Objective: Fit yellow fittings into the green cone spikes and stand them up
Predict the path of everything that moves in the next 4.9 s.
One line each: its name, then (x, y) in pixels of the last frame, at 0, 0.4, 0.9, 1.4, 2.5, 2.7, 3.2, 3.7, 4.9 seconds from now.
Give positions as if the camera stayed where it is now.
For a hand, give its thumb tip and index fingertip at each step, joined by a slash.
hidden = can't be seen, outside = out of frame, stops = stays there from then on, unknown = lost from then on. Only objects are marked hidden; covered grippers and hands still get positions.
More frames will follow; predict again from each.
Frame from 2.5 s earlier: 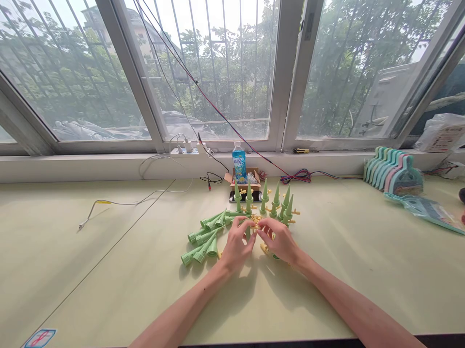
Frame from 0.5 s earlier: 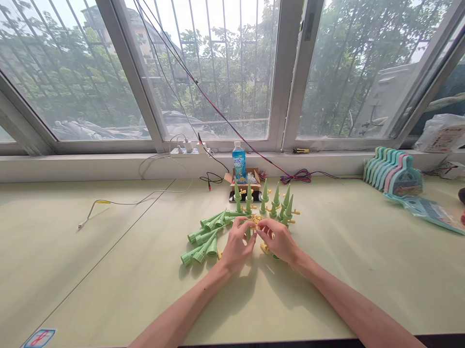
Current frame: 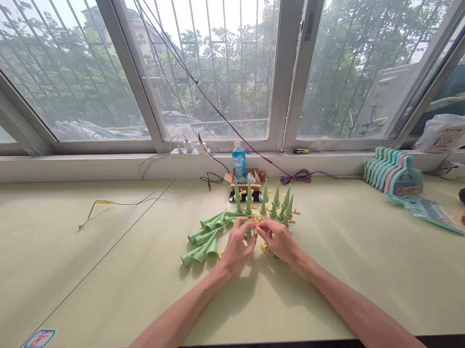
right hand: (259, 229)/(257, 232) (259, 229)/(257, 232) (259, 229)/(258, 235) (259, 230)/(259, 231) (259, 229)/(259, 238) (259, 228)/(261, 239) (259, 228)/(261, 240) (259, 229)/(258, 237) (259, 230)/(257, 235)

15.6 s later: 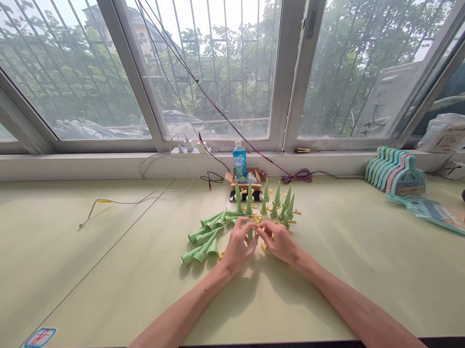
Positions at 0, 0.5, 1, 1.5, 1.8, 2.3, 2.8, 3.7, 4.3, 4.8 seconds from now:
green cone spike: (250, 234) (251, 232) (251, 233) (251, 232) (251, 232) (252, 233) (251, 232) (253, 228) (219, 201) (225, 197)
small yellow fitting: (256, 228) (257, 228) (257, 228) (258, 227) (258, 227) (258, 228) (259, 229) (260, 225) (226, 199) (230, 198)
left hand: (256, 234)/(261, 230) (256, 235)/(260, 227) (256, 235)/(260, 226) (256, 234)/(259, 225) (257, 235)/(259, 226) (257, 236)/(260, 227) (257, 235)/(260, 227) (257, 231)/(261, 228) (227, 203)/(225, 206) (230, 200)/(229, 202)
right hand: (260, 231)/(257, 232) (261, 227)/(260, 236) (262, 228)/(262, 237) (261, 229)/(259, 230) (262, 229)/(260, 233) (263, 228)/(262, 237) (263, 228)/(263, 238) (266, 222)/(268, 235) (263, 223)/(269, 239) (262, 226)/(270, 240)

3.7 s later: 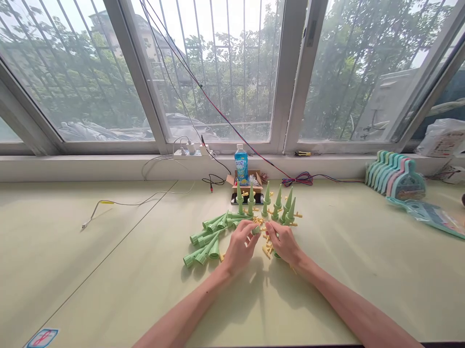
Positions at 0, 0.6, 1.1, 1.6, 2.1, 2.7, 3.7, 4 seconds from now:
green cone spike: (255, 230) (221, 203) (227, 199) (232, 204) stops
small yellow fitting: (262, 227) (229, 201) (232, 200) hidden hidden hidden hidden hidden
bunch of green cone spikes: (210, 240) (210, 240) (210, 240) (210, 240) (210, 240) (210, 240) (220, 246) (230, 250)
left hand: (259, 233)/(263, 231) (229, 205)/(227, 208) (232, 202)/(231, 204) (235, 205)/(233, 207) (234, 206)/(233, 207) (225, 209)/(226, 212) (219, 227)/(218, 226) (231, 232)/(225, 227)

